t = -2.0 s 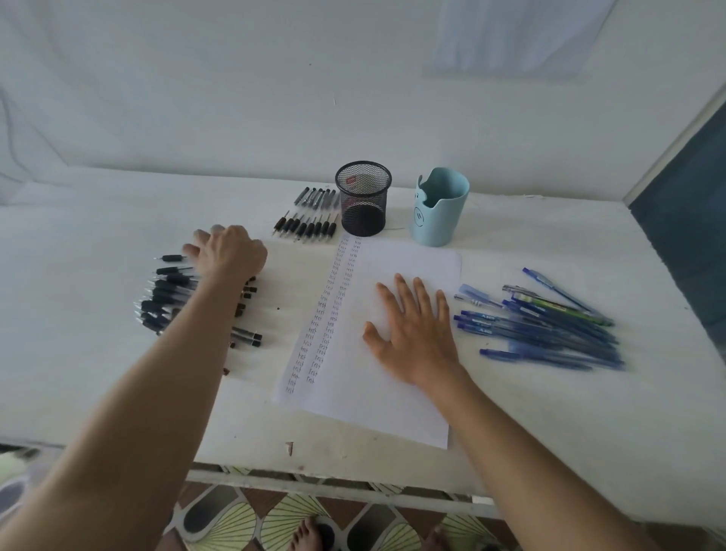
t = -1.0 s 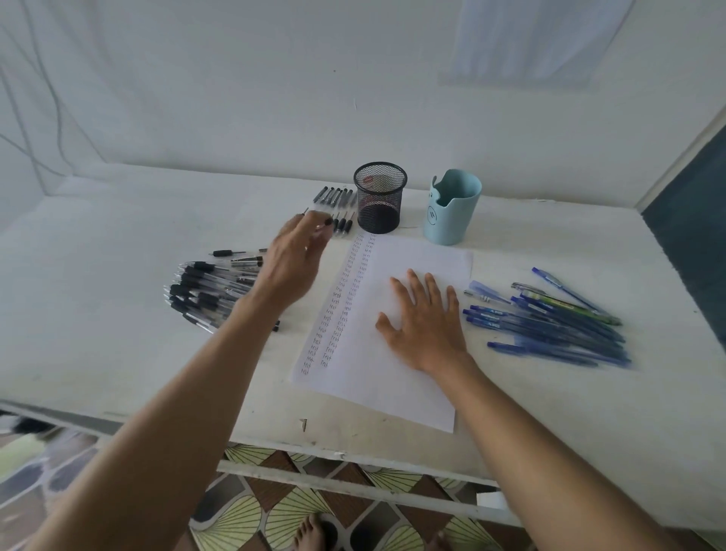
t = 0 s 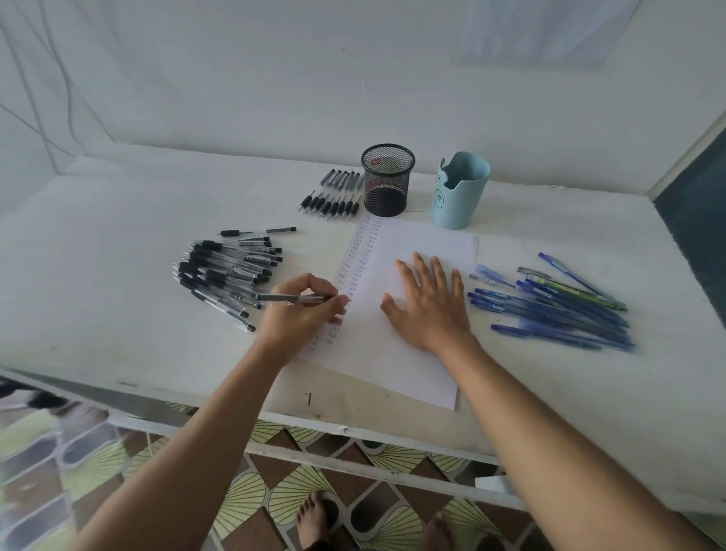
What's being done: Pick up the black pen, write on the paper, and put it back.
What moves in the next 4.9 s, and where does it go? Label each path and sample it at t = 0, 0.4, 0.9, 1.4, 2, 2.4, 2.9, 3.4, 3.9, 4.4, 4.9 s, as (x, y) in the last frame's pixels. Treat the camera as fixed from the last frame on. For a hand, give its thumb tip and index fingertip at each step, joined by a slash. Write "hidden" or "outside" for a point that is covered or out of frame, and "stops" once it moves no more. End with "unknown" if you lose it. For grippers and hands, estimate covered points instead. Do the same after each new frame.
black pen with clear barrel: (302, 299) (294, 302) (299, 301) (300, 303) (300, 305) (303, 305) (310, 284) (311, 251) (297, 188) (302, 185) (307, 191)
left hand: (344, 300)/(335, 301) (312, 320)/(303, 319) (311, 321)/(302, 316) (314, 322)/(304, 319) (316, 323)/(305, 321) (317, 324)/(309, 323) (306, 254)/(323, 262) (316, 232)/(325, 249) (283, 211)/(289, 213) (284, 202)/(288, 184) (283, 236)/(287, 232)

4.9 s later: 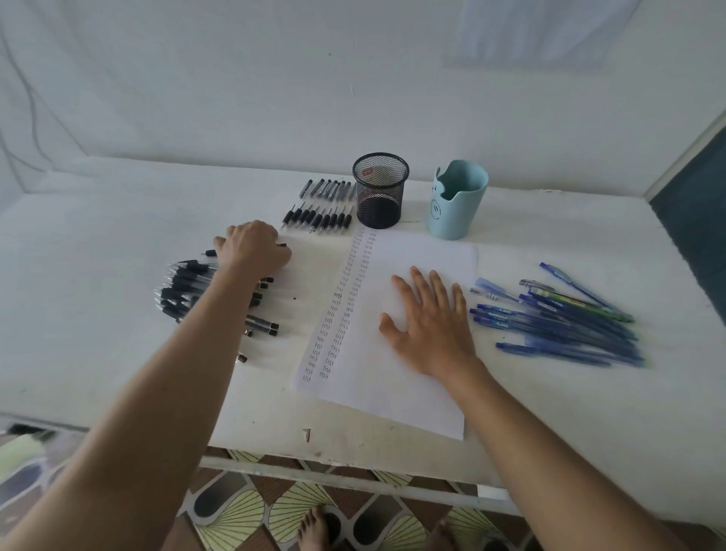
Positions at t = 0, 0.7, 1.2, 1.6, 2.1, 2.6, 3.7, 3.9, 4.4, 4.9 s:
black pen with clear barrel: (244, 250) (322, 239) (334, 276) (311, 335) (285, 340) (293, 340) (295, 343) (297, 343) (266, 322) (298, 268)
left hand: (272, 254)/(277, 249) (339, 227)/(349, 228) (346, 272)/(368, 247) (347, 320)/(341, 328) (306, 352)/(294, 352) (305, 356)/(295, 352) (309, 355)/(297, 355) (310, 357)/(297, 354) (298, 318)/(296, 309) (304, 240)/(325, 247)

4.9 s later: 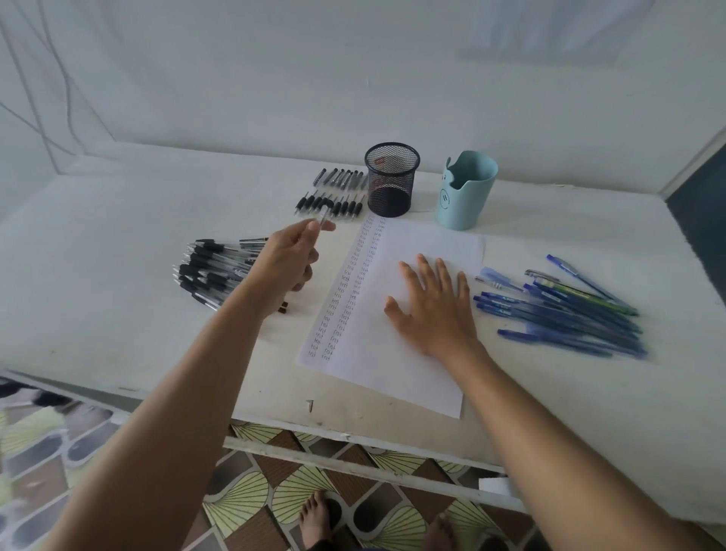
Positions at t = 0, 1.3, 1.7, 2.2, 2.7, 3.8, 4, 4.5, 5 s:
black pen with clear barrel: (307, 247) (299, 182) stops
black pen with clear barrel: hidden hidden hidden (246, 240) (264, 218) (310, 271) (303, 276) (286, 308) (284, 288)
left hand: (315, 222)/(335, 229) (282, 195)/(292, 187) (271, 243)/(269, 247) (265, 242)/(277, 233) (292, 221)/(293, 212) (301, 220)/(341, 231) (322, 243)/(332, 223) (339, 302)/(327, 308) (253, 258)/(290, 312)

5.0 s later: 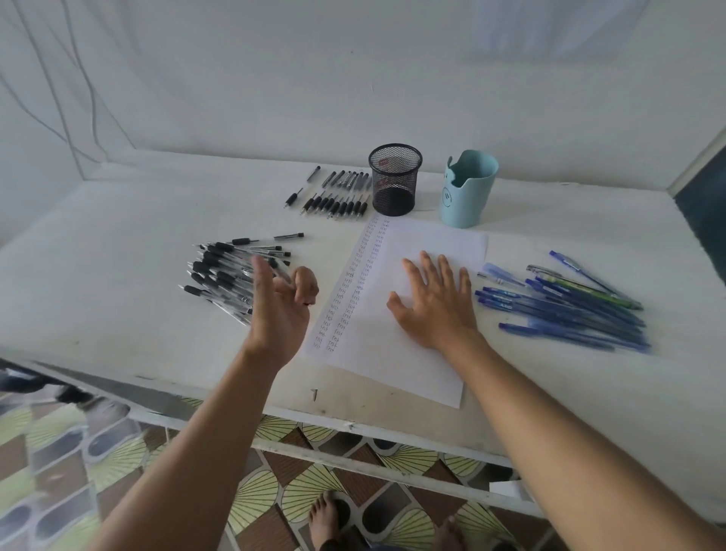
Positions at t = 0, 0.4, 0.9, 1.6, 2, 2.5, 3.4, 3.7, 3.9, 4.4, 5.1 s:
black pen with clear barrel: (288, 279) (291, 296) (283, 316) (300, 319) (303, 320) (303, 322) (299, 284) (308, 253) (319, 235) (311, 185) (317, 190)
left hand: (259, 249)/(294, 303) (321, 265)/(352, 288) (324, 321)/(309, 331) (313, 336)/(307, 334) (314, 336)/(304, 334) (316, 335)/(308, 333) (300, 258)/(317, 261) (323, 235)/(329, 249) (332, 230)/(333, 246) (298, 195)/(304, 183) (297, 218)/(302, 215)

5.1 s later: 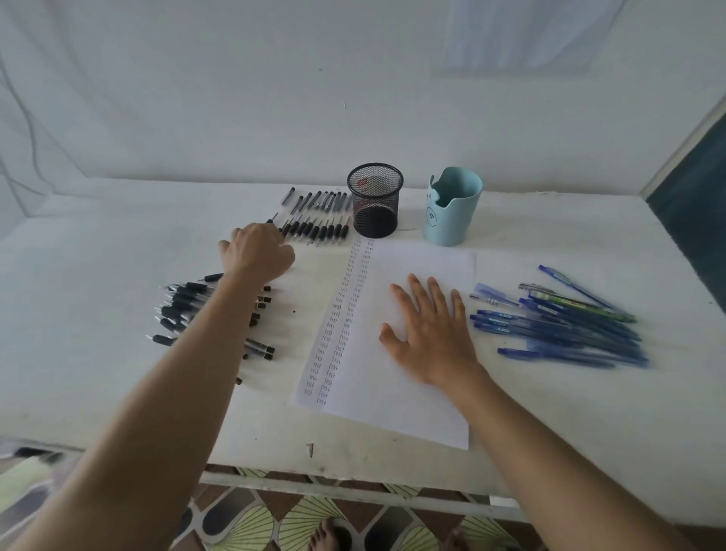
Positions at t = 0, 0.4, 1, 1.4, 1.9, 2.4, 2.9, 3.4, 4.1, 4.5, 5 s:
black pen with clear barrel: (235, 274) (270, 254) (333, 292) (302, 272) (332, 240) (342, 221) (353, 225) (354, 226) (357, 228) (353, 228) (323, 231)
white sheet of paper: (390, 332) (390, 332) (390, 332) (382, 347) (375, 363) stops
left hand: (275, 248)/(280, 244) (291, 249)/(292, 240) (360, 279)/(361, 272) (311, 253)/(329, 235) (367, 235)/(359, 241) (358, 242)/(353, 240) (357, 245)/(356, 244) (357, 246)/(356, 243) (361, 246)/(360, 242) (357, 244)/(357, 243) (321, 205)/(326, 214)
right hand: (387, 325)/(396, 282) (385, 324)/(396, 281) (389, 323)/(394, 283) (397, 350)/(392, 297) (392, 290)/(397, 256) (389, 295)/(395, 261) (391, 296)/(400, 260) stops

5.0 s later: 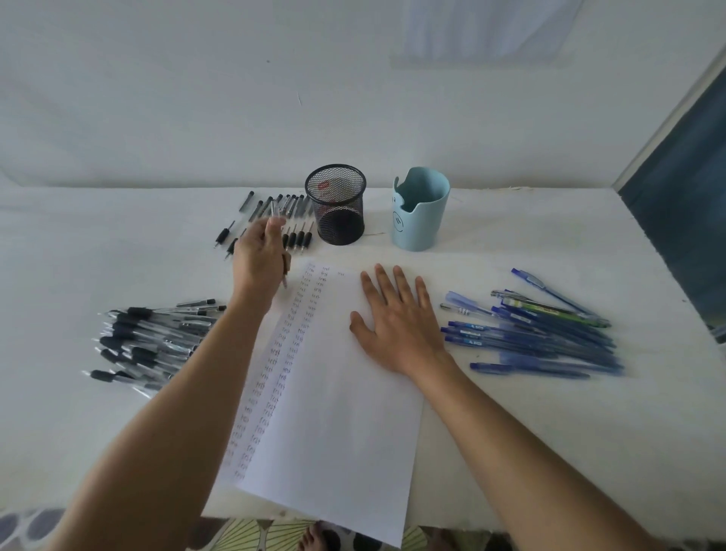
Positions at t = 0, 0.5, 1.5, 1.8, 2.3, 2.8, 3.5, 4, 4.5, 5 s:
black pen with clear barrel: (279, 244) (259, 216) (244, 230) (244, 230) (244, 230) (244, 230) hidden hidden hidden hidden
black pen with clear barrel: hidden hidden hidden (178, 307) (189, 295) (268, 243) (288, 233) (309, 242) stops
left hand: (276, 215)/(285, 223) (254, 215)/(262, 205) (217, 304)/(212, 287) (210, 306)/(222, 304) (222, 301)/(225, 294) (286, 237)/(304, 229) (267, 208)/(312, 214) (345, 242)/(337, 244) (323, 260)/(314, 257) (322, 259)/(315, 256)

